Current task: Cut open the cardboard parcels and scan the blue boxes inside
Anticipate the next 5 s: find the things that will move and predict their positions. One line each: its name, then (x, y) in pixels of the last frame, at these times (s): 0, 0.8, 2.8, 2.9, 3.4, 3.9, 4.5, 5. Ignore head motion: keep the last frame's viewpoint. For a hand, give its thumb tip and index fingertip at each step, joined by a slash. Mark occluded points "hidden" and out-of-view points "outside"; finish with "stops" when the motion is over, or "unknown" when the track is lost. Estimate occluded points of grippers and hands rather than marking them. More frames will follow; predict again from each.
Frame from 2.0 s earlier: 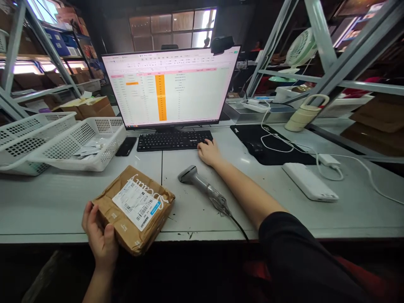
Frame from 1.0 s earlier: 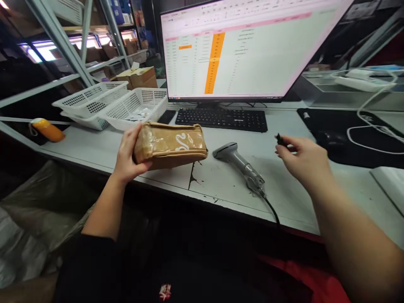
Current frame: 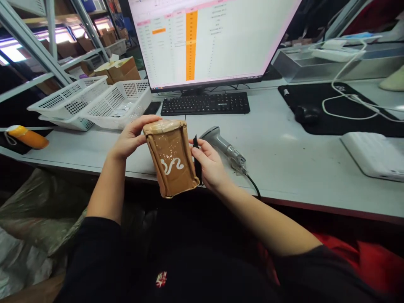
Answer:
cardboard parcel with clear tape: (172, 157) (176, 155) (163, 156) (166, 152) (179, 157) (182, 154) stops
black pen-shaped knife: (197, 160) (222, 172) (200, 182) (195, 176) (208, 131) (210, 180) (222, 168) (216, 173)
left hand: (151, 137)/(157, 118) (180, 169)/(176, 144) (126, 148)/(129, 131) (130, 155)/(132, 138) (180, 176)/(173, 152) (180, 173)/(178, 150) (181, 172)/(178, 150) (184, 171)/(180, 150)
right hand: (189, 147)/(186, 142) (209, 167)/(205, 159) (204, 166)/(196, 168) (197, 153)/(191, 158) (208, 134)/(199, 123) (202, 179)/(190, 177) (223, 168)/(213, 160) (208, 173)/(198, 169)

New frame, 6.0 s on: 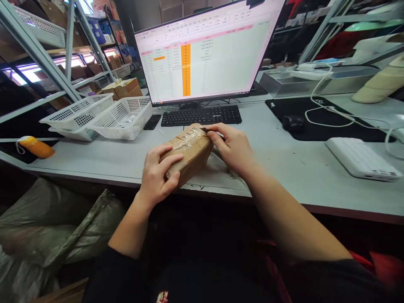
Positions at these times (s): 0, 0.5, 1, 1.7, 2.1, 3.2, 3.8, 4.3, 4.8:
cardboard parcel with clear tape: (188, 154) (185, 169) (191, 168) (174, 163) (176, 164) (201, 165) (202, 171) (201, 172) (188, 168)
black pen-shaped knife: (211, 131) (177, 134) (185, 129) (233, 157) (240, 157) hidden (267, 164) hidden hidden
left hand: (176, 172)/(181, 158) (186, 187)/(184, 168) (186, 171)/(181, 159) (182, 171)/(179, 170) (181, 172)/(180, 170) (192, 170)/(182, 154) (195, 176)/(181, 157) (195, 174)/(180, 163) (165, 180)/(170, 183)
right hand: (209, 133)/(202, 132) (174, 138)/(173, 140) (186, 132)/(181, 132) (183, 158)/(185, 164) (189, 158)/(189, 165) (186, 158)/(184, 152) (182, 156)/(180, 159) (193, 144)/(193, 147) (199, 139)/(194, 135)

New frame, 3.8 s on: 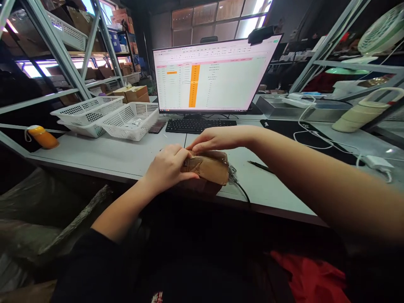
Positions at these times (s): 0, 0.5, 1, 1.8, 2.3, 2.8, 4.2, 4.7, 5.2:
cardboard parcel with clear tape: (205, 171) (204, 171) (193, 167) (189, 167) (179, 163) (168, 158) hidden hidden hidden
light blue box: hidden hidden (189, 159) (189, 157) (192, 148) (196, 139) (176, 161) stops
left hand: (198, 175)/(187, 157) (199, 172)/(188, 162) (172, 177)/(176, 179) (177, 167)/(176, 157) unknown
right hand: (191, 155)/(187, 159) (199, 147)/(198, 150) (205, 143)/(200, 140) (205, 164)/(193, 146) unknown

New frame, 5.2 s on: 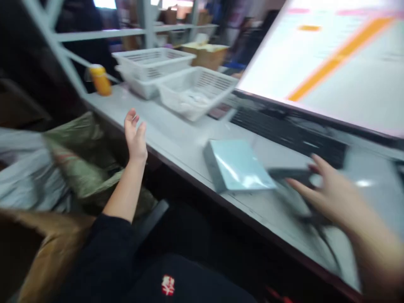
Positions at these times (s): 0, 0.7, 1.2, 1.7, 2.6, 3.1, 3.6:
grey barcode scanner: (295, 181) (367, 210) (320, 192) (318, 201) stops
light blue box: (237, 166) (227, 164) (225, 164) (221, 158) (214, 158) (225, 169) (233, 172)
left hand: (146, 121)/(135, 111) (231, 194)/(227, 161) (228, 171)/(206, 144) unknown
right hand: (289, 178)/(319, 153) (362, 224)/(340, 201) (309, 185)/(316, 172) (264, 187)/(262, 164) (314, 156)/(308, 146) (314, 156)/(308, 147) (328, 157)/(319, 146)

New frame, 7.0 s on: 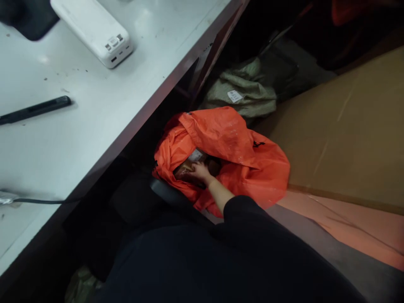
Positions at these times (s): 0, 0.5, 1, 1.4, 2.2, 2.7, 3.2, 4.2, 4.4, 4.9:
black pen-shaped knife: (35, 110) (35, 110) (35, 110) (35, 110) (35, 110) (35, 110) (35, 110) outside hidden hidden
grey barcode scanner: (6, 199) (6, 199) outside outside hidden outside stops
cardboard parcel with orange tape: (191, 166) (144, 201) hidden outside outside outside outside hidden hidden hidden

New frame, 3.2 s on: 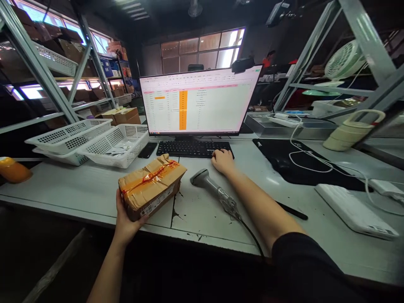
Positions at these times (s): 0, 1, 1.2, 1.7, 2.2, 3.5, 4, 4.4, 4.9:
black pen-shaped knife: (290, 210) (261, 185) (219, 181) (209, 206) (212, 208) (168, 168) (189, 222) (186, 219) (186, 220)
cardboard parcel with orange tape: (153, 186) (147, 181) (151, 184) (152, 183) (155, 184) (162, 195) (167, 195) stops
left hand: (149, 212)/(115, 188) (179, 190)/(170, 171) (160, 192)/(165, 179) (155, 196)/(156, 187) (155, 195)/(160, 186) (166, 226)/(159, 209) (167, 209)/(172, 195) (165, 205)/(173, 196) (165, 206)/(172, 200)
right hand: (213, 158)/(213, 156) (254, 186)/(248, 177) (213, 184)/(205, 174) (172, 199)/(160, 194) (176, 196)/(163, 190) (161, 163)/(162, 165) (197, 222)/(184, 219) (191, 216)/(180, 216) (190, 217)/(180, 218)

